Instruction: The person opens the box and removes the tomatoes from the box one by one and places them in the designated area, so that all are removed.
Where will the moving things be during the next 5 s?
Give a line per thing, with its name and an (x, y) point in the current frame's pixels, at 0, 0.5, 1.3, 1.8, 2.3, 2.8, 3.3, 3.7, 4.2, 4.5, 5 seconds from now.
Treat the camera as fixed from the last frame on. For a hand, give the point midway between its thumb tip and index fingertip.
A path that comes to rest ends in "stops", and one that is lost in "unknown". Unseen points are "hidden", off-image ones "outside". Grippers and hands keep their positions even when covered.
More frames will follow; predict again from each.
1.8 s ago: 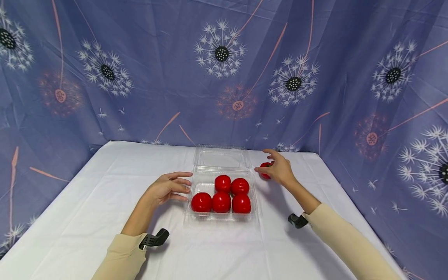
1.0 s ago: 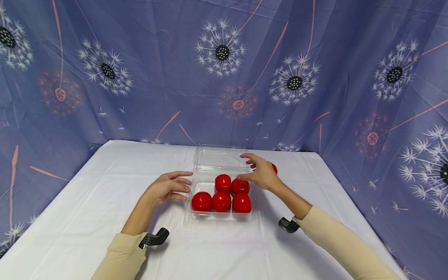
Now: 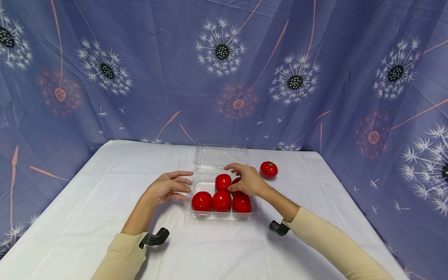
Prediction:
red tomato: (223, 183) (223, 183) (220, 183) (217, 183) (215, 183) (215, 183) (215, 183) (215, 181) (221, 171) (225, 169) (232, 167)
right hand: (226, 180) (225, 183) (219, 182) (215, 183) (212, 184) (211, 183) (211, 184) (211, 182) (216, 171) (220, 170) (227, 166)

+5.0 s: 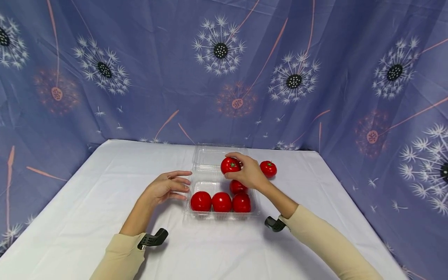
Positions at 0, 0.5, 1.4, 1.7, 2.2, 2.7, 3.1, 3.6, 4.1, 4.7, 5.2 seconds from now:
red tomato: (231, 166) (240, 164) (263, 161) (271, 160) (283, 156) (291, 160) (288, 165) (287, 169) stops
right hand: (226, 166) (235, 162) (259, 159) (268, 158) (282, 153) (291, 157) (288, 162) stops

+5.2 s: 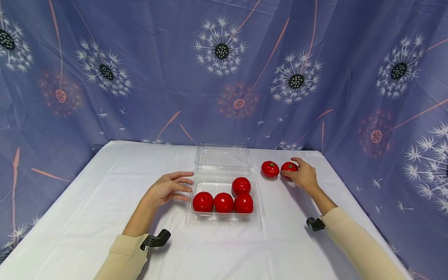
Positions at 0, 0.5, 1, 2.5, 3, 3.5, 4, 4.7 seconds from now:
right hand: (290, 165) (288, 158) (273, 158) (237, 180) (236, 183) (234, 185) stops

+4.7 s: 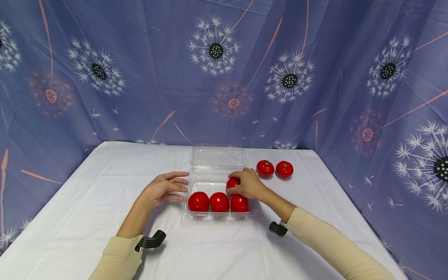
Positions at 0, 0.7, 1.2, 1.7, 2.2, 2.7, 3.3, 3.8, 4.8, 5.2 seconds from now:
red tomato: (234, 186) (235, 184) (235, 178) (239, 172) (243, 169) stops
right hand: (228, 186) (228, 183) (229, 176) (235, 169) (240, 168) stops

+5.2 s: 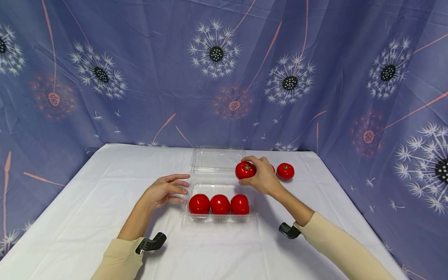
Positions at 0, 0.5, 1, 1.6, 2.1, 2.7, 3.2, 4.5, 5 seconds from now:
red tomato: (246, 171) (256, 170) (263, 172) (270, 178) (270, 182) (270, 184) stops
right hand: (241, 172) (253, 172) (260, 172) (267, 178) (268, 182) (267, 185) (267, 185) (262, 173) (246, 173)

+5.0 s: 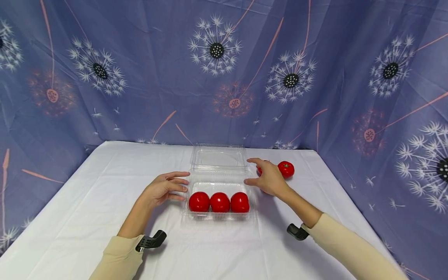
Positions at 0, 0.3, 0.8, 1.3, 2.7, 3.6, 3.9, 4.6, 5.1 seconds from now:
red tomato: (199, 202) (199, 202) (199, 202) (199, 202) (199, 202) (199, 202) (199, 202) (201, 197) (204, 188)
right hand: (247, 171) (239, 173) (222, 182) (207, 191) (192, 200) (192, 201) (192, 202) (194, 196) (197, 186)

